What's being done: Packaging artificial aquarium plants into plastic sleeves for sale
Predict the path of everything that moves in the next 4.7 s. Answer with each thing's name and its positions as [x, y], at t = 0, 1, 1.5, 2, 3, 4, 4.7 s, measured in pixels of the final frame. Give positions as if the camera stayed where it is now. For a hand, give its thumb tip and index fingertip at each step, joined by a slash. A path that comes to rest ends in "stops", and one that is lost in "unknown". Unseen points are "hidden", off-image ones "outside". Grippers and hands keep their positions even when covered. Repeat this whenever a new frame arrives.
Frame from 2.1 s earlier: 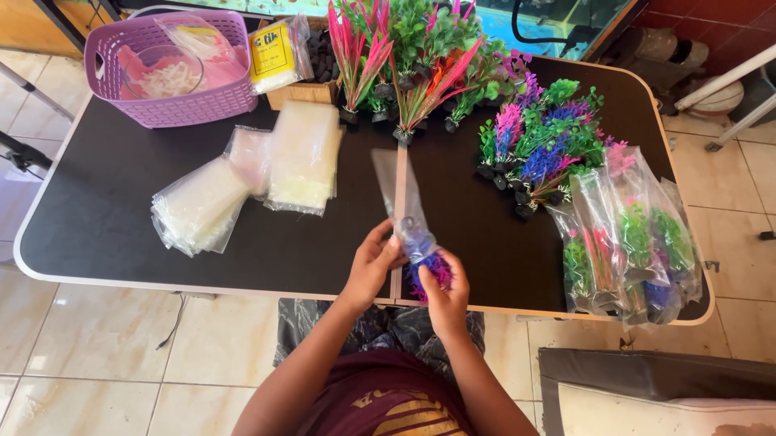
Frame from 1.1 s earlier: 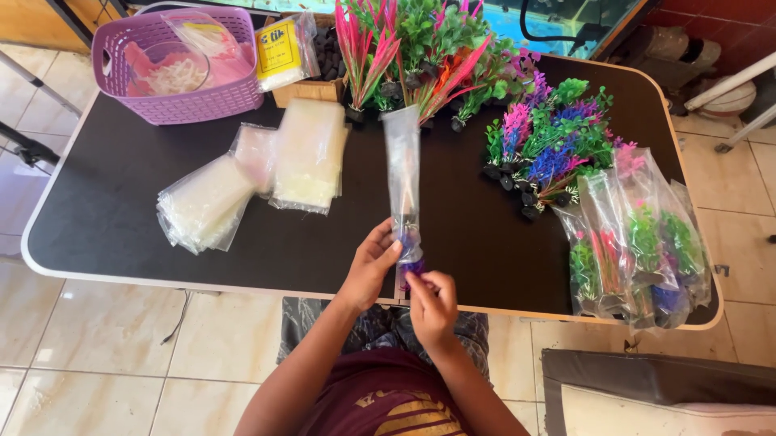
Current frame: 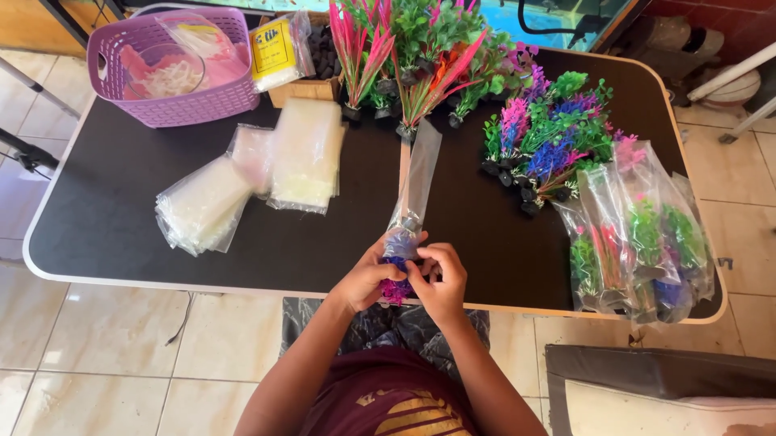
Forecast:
clear plastic sleeve: [415, 190] [416, 191] [430, 187] [444, 191] [430, 186] [412, 195] [419, 192]
blue and magenta artificial plant: [399, 258] [410, 258] [412, 256] [411, 250] [424, 247] stops
left hand: [405, 275]/[410, 227] [423, 269]/[414, 235] [422, 261]/[415, 233] [412, 256]/[392, 230] [405, 254]/[408, 252] stops
right hand: [408, 260]/[418, 249] [419, 251]/[419, 252] [424, 251]/[424, 255] [419, 256]/[419, 260] [409, 265]/[427, 252] [399, 275]/[421, 250] [409, 265]/[428, 250]

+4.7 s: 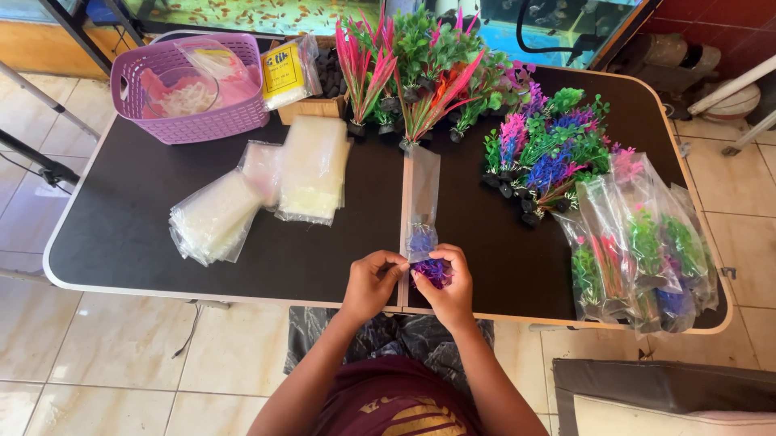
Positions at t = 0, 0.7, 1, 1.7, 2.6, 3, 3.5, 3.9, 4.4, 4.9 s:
clear plastic sleeve: [421, 203] [415, 201] [431, 186] [446, 216] [448, 219] [411, 197] [442, 208] [443, 200] [445, 211] [447, 234]
blue and magenta artificial plant: [426, 256] [423, 252] [401, 246] [411, 257] [411, 259] [389, 238] [409, 251] [412, 250] [405, 251] [402, 252]
left hand: [407, 265]/[406, 263] [411, 270]/[403, 253] [412, 273]/[395, 234] [414, 277]/[411, 245] [415, 283]/[411, 249] [395, 258]/[383, 231] [414, 279]/[406, 242] [409, 279]/[409, 248] [404, 269]/[401, 244] [393, 262]/[389, 245]
right hand: [412, 275]/[430, 260] [410, 275]/[442, 265] [423, 280]/[409, 263] [417, 270]/[423, 255] [421, 270]/[426, 267] [405, 281]/[408, 283] [423, 266]/[423, 261] [418, 269]/[424, 262] [415, 265]/[416, 268] [402, 276]/[403, 276]

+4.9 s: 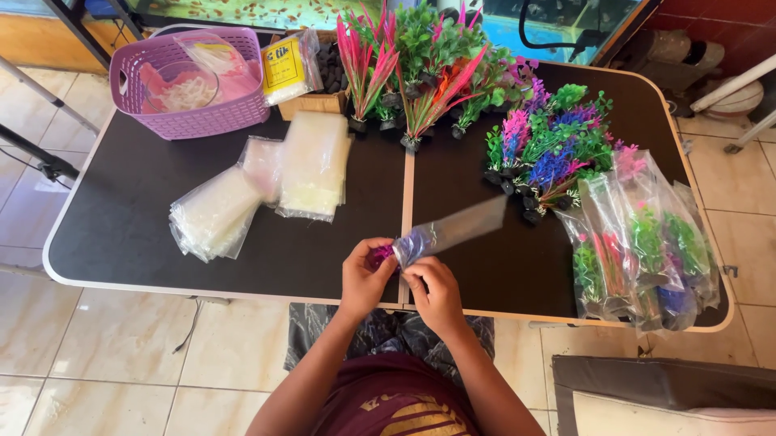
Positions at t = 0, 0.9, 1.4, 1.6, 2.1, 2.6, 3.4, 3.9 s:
clear plastic sleeve: [449, 230] [457, 225] [447, 227] [447, 224] [425, 212] [406, 200] [405, 207] [408, 210]
blue and magenta artificial plant: [404, 248] [414, 251] [408, 248] [409, 244] [418, 245] stops
left hand: [394, 258]/[390, 241] [416, 269]/[405, 240] [402, 266]/[394, 242] [406, 262]/[395, 237] [398, 253]/[406, 248] [412, 264]/[404, 254] [402, 258]/[405, 250] [416, 272]/[421, 262]
right hand: [403, 272]/[404, 272] [424, 261]/[424, 263] [410, 269]/[411, 271] [409, 269]/[412, 266] [414, 270]/[434, 257] [415, 269]/[432, 253] [417, 263]/[432, 260] [425, 259]/[438, 265]

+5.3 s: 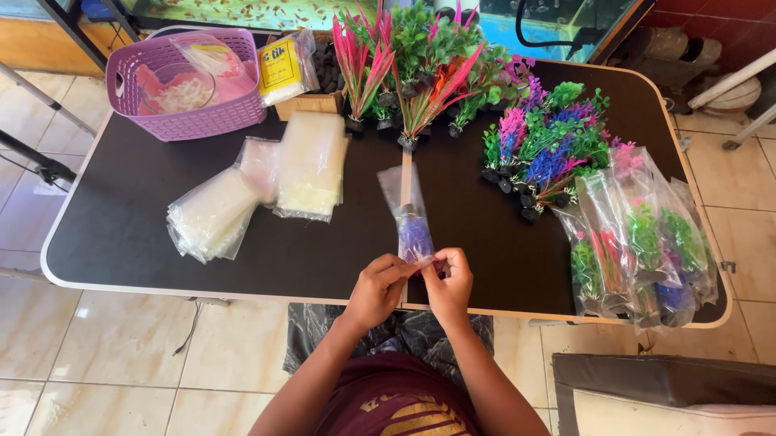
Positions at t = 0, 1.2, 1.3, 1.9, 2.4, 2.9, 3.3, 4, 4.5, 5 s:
clear plastic sleeve: [407, 214] [400, 214] [400, 214] [401, 222] [400, 214] [396, 221] [380, 232] [401, 243] [385, 249] [390, 252]
blue and magenta artificial plant: [415, 239] [411, 235] [410, 234] [410, 234] [404, 225] [401, 229] [385, 237] [398, 236] [385, 245] [389, 245]
left hand: [407, 271]/[420, 266] [409, 268]/[419, 268] [410, 270]/[419, 270] [419, 285]/[421, 291] [391, 255]/[383, 227] [412, 278]/[420, 252] [413, 285]/[432, 277] [377, 234]/[369, 226] [372, 229]/[377, 221] [389, 238]/[391, 225]
right hand: [427, 260]/[436, 258] [417, 263]/[429, 247] [416, 263]/[427, 249] [411, 258]/[425, 260] [414, 261]/[418, 252] [418, 262]/[428, 247] [407, 267]/[413, 243] [416, 261]/[418, 257] [394, 280]/[404, 259] [392, 275]/[411, 274]

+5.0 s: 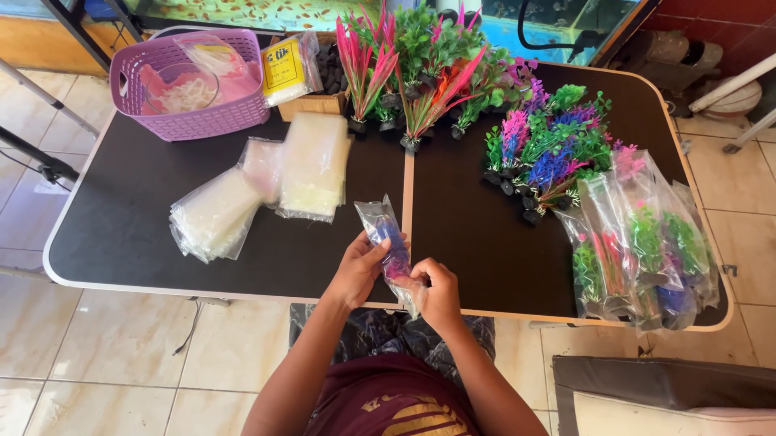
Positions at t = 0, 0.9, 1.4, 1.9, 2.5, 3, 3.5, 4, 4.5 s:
clear plastic sleeve: [390, 254] [377, 251] [361, 243] [361, 242] [362, 241] [364, 246] [363, 245] [371, 246] [379, 245]
blue and magenta artificial plant: [389, 247] [366, 246] [345, 240] [344, 239] [344, 237] [348, 242] [345, 241] [354, 242] [360, 243]
left hand: [390, 240]/[391, 227] [346, 228]/[350, 221] [316, 224]/[320, 219] [311, 224]/[316, 219] [312, 224]/[318, 219] [319, 227]/[324, 220] [316, 227]/[322, 221] [325, 229]/[326, 223] [342, 235]/[312, 223]
right hand: [393, 278]/[412, 277] [437, 257]/[441, 254] [446, 254]/[443, 260] [411, 272]/[416, 255] [423, 266]/[432, 270] [415, 270]/[416, 244] [424, 267]/[427, 246] [423, 262]/[418, 257] [447, 252]/[454, 244]

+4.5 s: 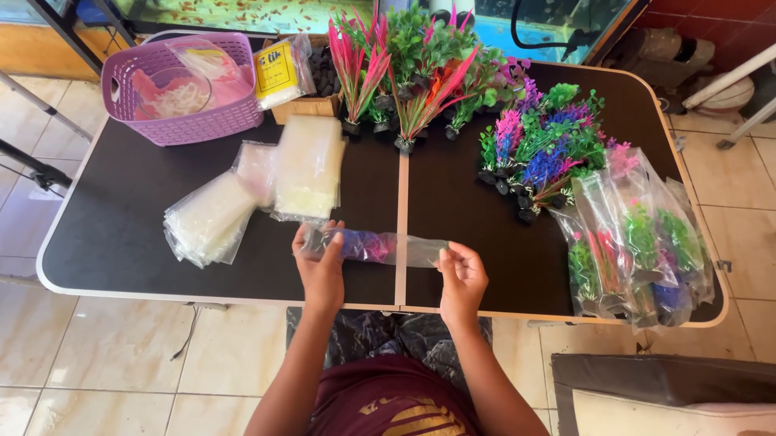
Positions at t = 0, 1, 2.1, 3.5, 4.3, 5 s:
clear plastic sleeve: [375, 247] [400, 249] [398, 245] [381, 219] [412, 277] [590, 198]
blue and magenta artificial plant: [355, 245] [376, 247] [381, 245] [394, 242] [431, 287] [600, 225]
left hand: [337, 237]/[307, 226] [408, 273]/[408, 251] [389, 254]/[391, 235] [387, 244]/[384, 231] [355, 236]/[353, 234] [345, 230]/[342, 220]
right hand: [443, 253]/[450, 244] [384, 278]/[410, 234] [412, 252]/[453, 230] [396, 285]/[414, 253] [448, 310]/[450, 283] [610, 261]/[630, 253]

